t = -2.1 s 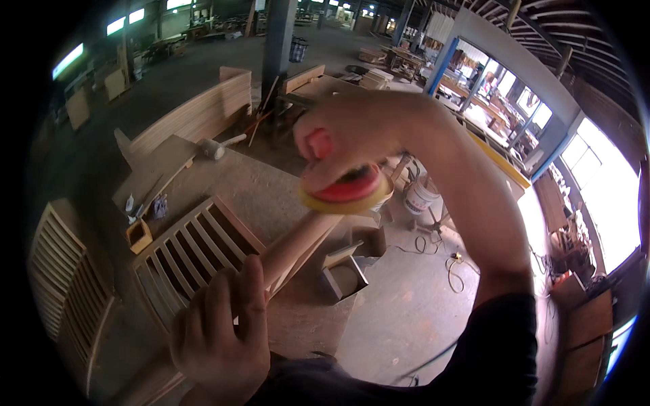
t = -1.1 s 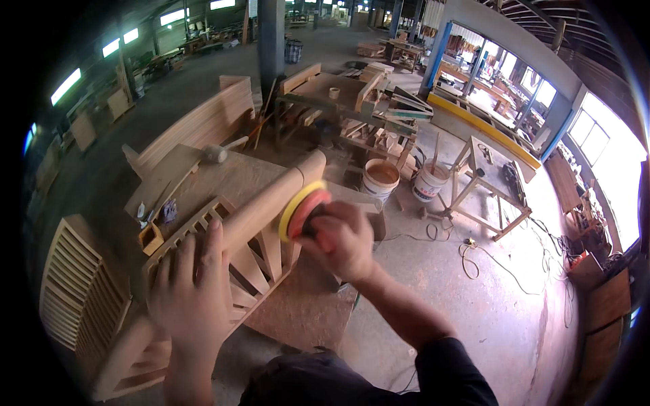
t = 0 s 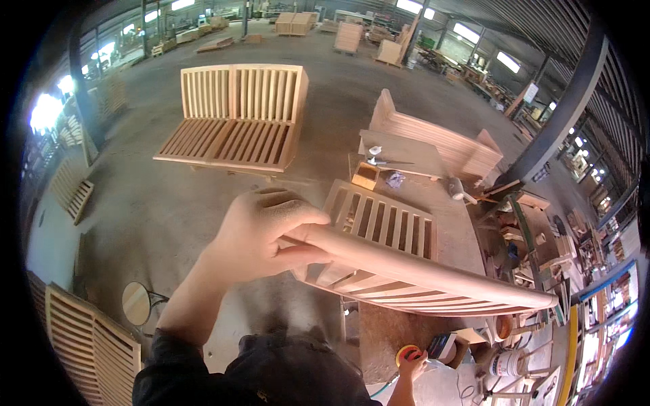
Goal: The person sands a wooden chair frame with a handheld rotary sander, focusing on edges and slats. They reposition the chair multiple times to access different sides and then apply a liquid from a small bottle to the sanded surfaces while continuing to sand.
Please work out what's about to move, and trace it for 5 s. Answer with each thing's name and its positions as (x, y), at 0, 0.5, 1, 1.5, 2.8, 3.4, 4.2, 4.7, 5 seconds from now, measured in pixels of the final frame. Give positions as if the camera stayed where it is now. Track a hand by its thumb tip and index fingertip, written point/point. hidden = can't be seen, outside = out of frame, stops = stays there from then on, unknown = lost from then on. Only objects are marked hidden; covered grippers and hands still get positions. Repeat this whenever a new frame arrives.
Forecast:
slatted wooden chair frame: (391, 254) (356, 241) (359, 245) (379, 255) (360, 247) (341, 239) (340, 253) (356, 330) (353, 348)
left hand: (323, 258)/(322, 222) (326, 263)/(325, 227) (324, 265)/(321, 236) (318, 264)/(312, 234) (331, 266)/(315, 220) (335, 270)/(325, 236) (328, 302)/(324, 270) (278, 404)/(285, 388) outside
right hand: (404, 357)/(427, 352) (378, 374)/(409, 372) (368, 378)/(400, 378) (380, 372)/(408, 372) (375, 373)/(408, 373) (361, 379)/(395, 382) (458, 353)/(479, 348) outside/(454, 396) outside

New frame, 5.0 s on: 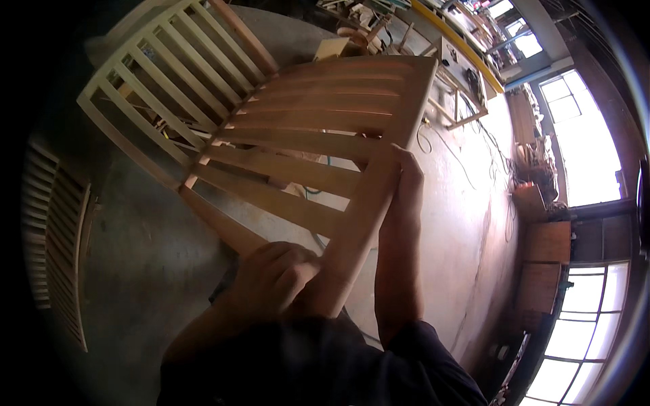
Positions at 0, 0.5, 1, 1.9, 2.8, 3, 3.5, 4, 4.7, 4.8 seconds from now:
slatted wooden chair frame: (249, 127) (247, 126) (248, 118) (166, 121) (70, 219) (70, 227) (61, 207) (70, 201) (67, 210) (68, 204)
left hand: (326, 300)/(312, 266) (108, 181)/(88, 171) (118, 87)/(109, 89) unknown
right hand: (396, 153)/(384, 141) (408, 184)/(402, 181) (343, 127)/(341, 137) (294, 129)/(307, 139) (142, 155)/(156, 159) (132, 161)/(146, 167) (97, 200)/(101, 213) (106, 217)/(112, 222) (104, 236)/(112, 237) (105, 233)/(111, 234)

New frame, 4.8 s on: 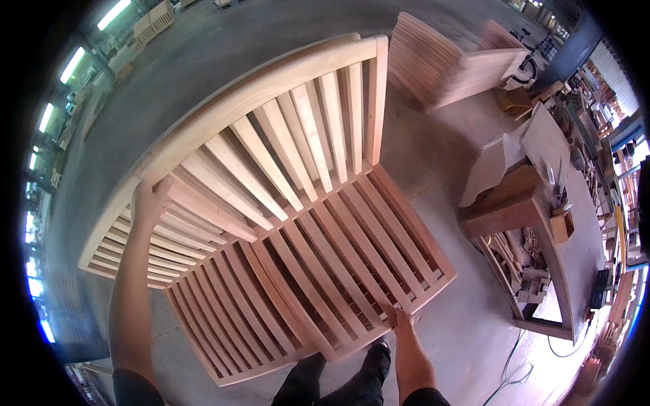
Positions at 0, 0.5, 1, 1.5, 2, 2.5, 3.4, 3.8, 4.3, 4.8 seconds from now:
slatted wooden chair frame: (307, 208) (291, 193) stops
left hand: (165, 182)/(161, 185) (233, 342)/(224, 340) outside outside outside outside outside outside outside (110, 388)/(107, 383)
right hand: (392, 304)/(393, 306) (385, 306)/(386, 303) (395, 324)/(399, 326) (347, 348)/(347, 343) (273, 381)/(274, 382) (188, 395)/(191, 392) (137, 362)/(139, 363) (112, 384)/(113, 381) outside outside

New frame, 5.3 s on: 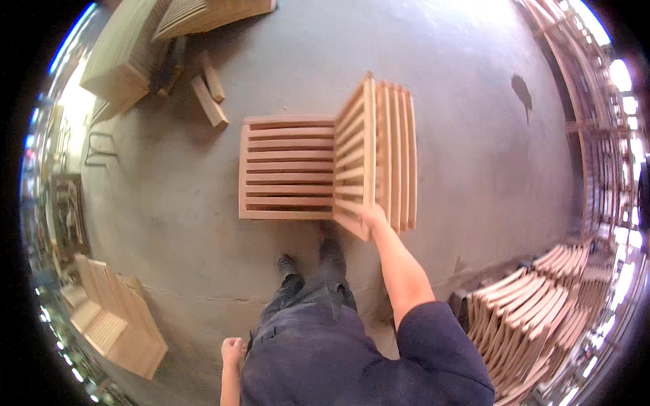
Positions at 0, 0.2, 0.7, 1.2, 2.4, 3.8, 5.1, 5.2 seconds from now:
slatted wooden chair frame: (325, 167) (310, 172) (268, 198) (212, 208) (82, 197) (50, 204) (54, 209) (54, 208)
left hand: (239, 338)/(240, 340) (244, 321)/(236, 312) (270, 244)/(265, 240) (149, 217)/(152, 210) (58, 257)/(57, 258) (39, 238)/(40, 235) (53, 243)/(54, 247) (57, 247)/(58, 251)
right hand: (352, 210)/(353, 205) (316, 236)/(318, 222) (260, 209)/(256, 222) (210, 128)/(204, 139) (73, 124)/(77, 125) (48, 149)/(50, 148) unknown

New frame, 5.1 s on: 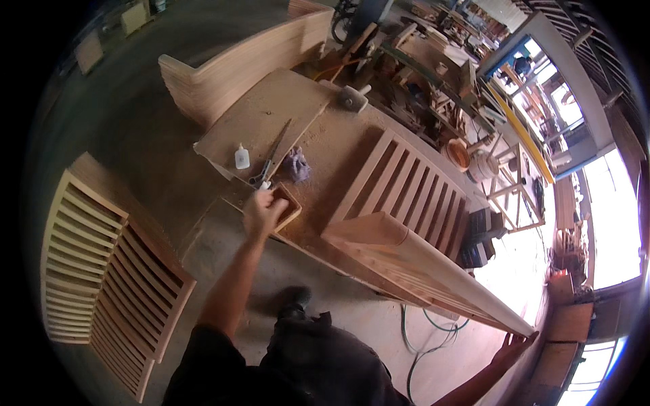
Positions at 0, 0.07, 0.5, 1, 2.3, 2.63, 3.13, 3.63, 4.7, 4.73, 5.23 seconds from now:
red and yellow rotary sander: (467, 285) (467, 285) (467, 285) (467, 285) (454, 275) (453, 290) (412, 365) (395, 371) stops
slatted wooden chair frame: (401, 233) (402, 237) (415, 251) (464, 290) (518, 301) stops
small white squeeze bottle: (242, 157) (242, 157) (240, 158) (279, 205) (545, 321) (542, 323) (544, 335) stops
left hand: (289, 204)/(279, 193) (274, 196)/(264, 189) (254, 169)/(252, 166) (299, 192)/(310, 118) (550, 331)/(540, 297) (545, 334)/(535, 308) (530, 339)/(532, 325) (527, 341)/(532, 329) stops
right hand: (537, 339)/(531, 331) (535, 340)/(532, 333) (527, 337)/(524, 328) (526, 343)/(518, 327) (456, 275)/(460, 274) (457, 292)/(461, 291) (419, 364)/(424, 366) (400, 373)/(405, 374) stops

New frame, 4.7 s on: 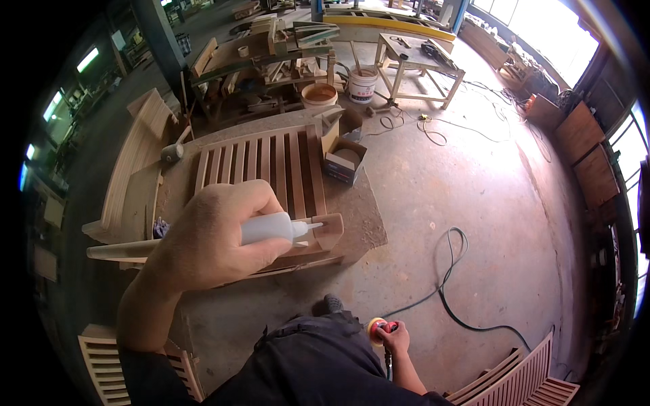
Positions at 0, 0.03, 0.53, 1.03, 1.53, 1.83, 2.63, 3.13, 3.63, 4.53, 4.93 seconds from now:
red and yellow rotary sander: (382, 330) (382, 330) (382, 328) (399, 301) (418, 268) (367, 258) (363, 190) (334, 204) (360, 243) (340, 193) (336, 213)
slatted wooden chair frame: (266, 198) (266, 198) (266, 198) (266, 198) (266, 198) (266, 198) (221, 214) (221, 216) (220, 230) (228, 219) (225, 223)
small white squeeze bottle: (270, 229) (270, 229) (266, 230) (271, 227) (269, 207) (204, 194) (214, 216) (213, 215) (233, 212) (199, 208) (205, 209)
left hand: (281, 244)/(270, 226) (279, 243)/(270, 227) (281, 250)/(266, 227) (274, 241)/(263, 224) (271, 223)/(269, 208) (208, 192)/(203, 182) (223, 207)/(201, 201) (219, 208)/(200, 203) (238, 215)/(213, 197) (211, 198)/(188, 193) (212, 207)/(193, 199)
right hand: (377, 330)/(394, 325) (377, 330)/(394, 325) (379, 329)/(395, 324) (395, 305)/(416, 295) (401, 283)/(450, 261) (341, 271)/(377, 275) (325, 197)/(335, 180) (305, 213)/(314, 169) (329, 261)/(347, 267) (307, 204)/(314, 195) (320, 240)/(327, 202)

